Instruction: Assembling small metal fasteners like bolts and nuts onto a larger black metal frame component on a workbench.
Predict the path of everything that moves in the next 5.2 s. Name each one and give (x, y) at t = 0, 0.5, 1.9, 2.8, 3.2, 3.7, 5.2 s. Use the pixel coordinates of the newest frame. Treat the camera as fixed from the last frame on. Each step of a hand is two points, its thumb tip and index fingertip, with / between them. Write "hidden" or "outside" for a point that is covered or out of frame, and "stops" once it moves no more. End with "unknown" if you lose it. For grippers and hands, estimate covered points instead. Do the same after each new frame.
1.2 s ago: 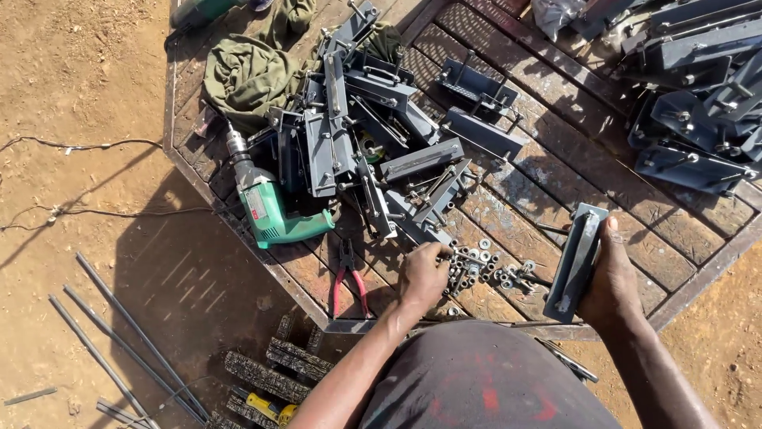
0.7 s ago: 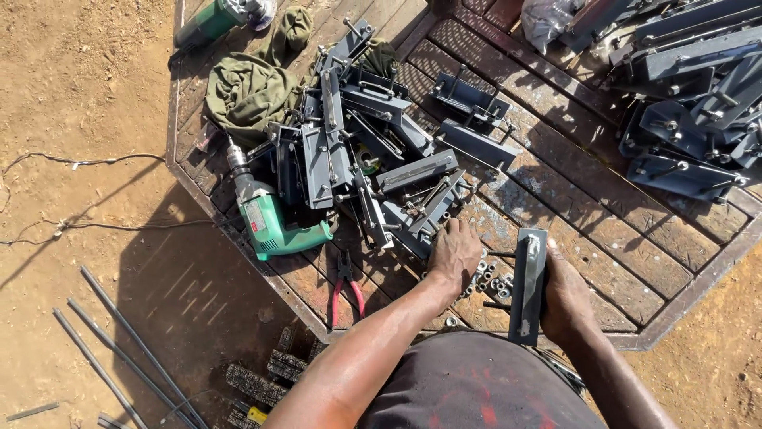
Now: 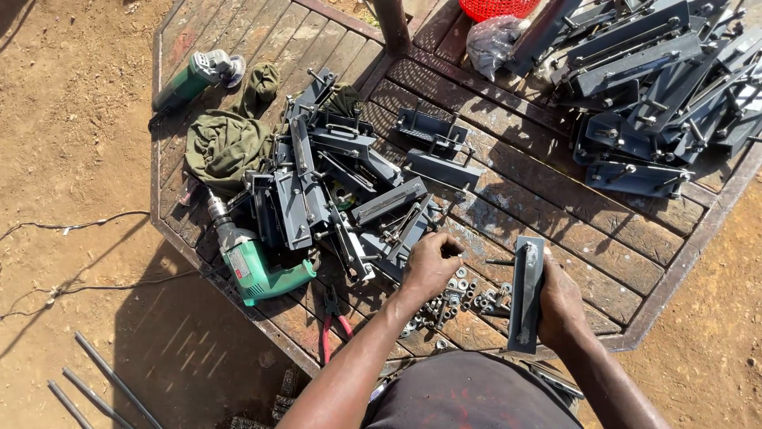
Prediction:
black metal angle bracket with bolts: (525, 294) (500, 293) (520, 314) (503, 308) (505, 309) stops
small steel nut: hidden (455, 270) (490, 291) (464, 285) (467, 287) (475, 288) (478, 292)
left hand: (458, 263)/(460, 253) (457, 274)/(452, 268) (491, 294)/(482, 280) (463, 281)/(461, 280) (463, 280)/(467, 290) (475, 295)/(474, 284) (475, 293)/(476, 289)
right hand: (537, 249)/(531, 275) (508, 244)/(506, 268) (549, 265)/(534, 291) (516, 256)/(511, 286) (524, 258)/(515, 285) (527, 255)/(519, 282) (531, 260)/(522, 288)

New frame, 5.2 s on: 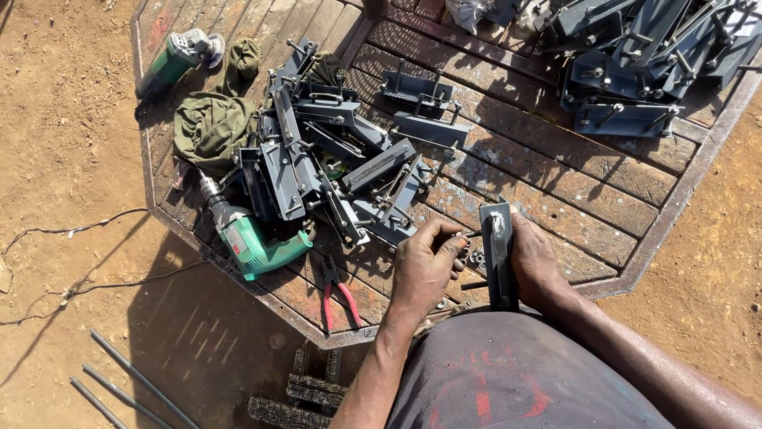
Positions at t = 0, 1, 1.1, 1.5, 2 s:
black metal angle bracket with bolts: (499, 257) (503, 256) (502, 254) (504, 260) (535, 247)
small steel nut: (463, 236) (463, 238) (460, 236) (484, 226) (507, 215)
left hand: (460, 236)/(462, 234) (477, 250)/(471, 215) (472, 237)/(460, 229) (474, 240)/(474, 238) (453, 218)/(463, 197)
right hand: (517, 205)/(510, 234) (519, 204)/(513, 230) (520, 205)/(515, 230) (519, 206)/(515, 232) (567, 202)/(550, 229)

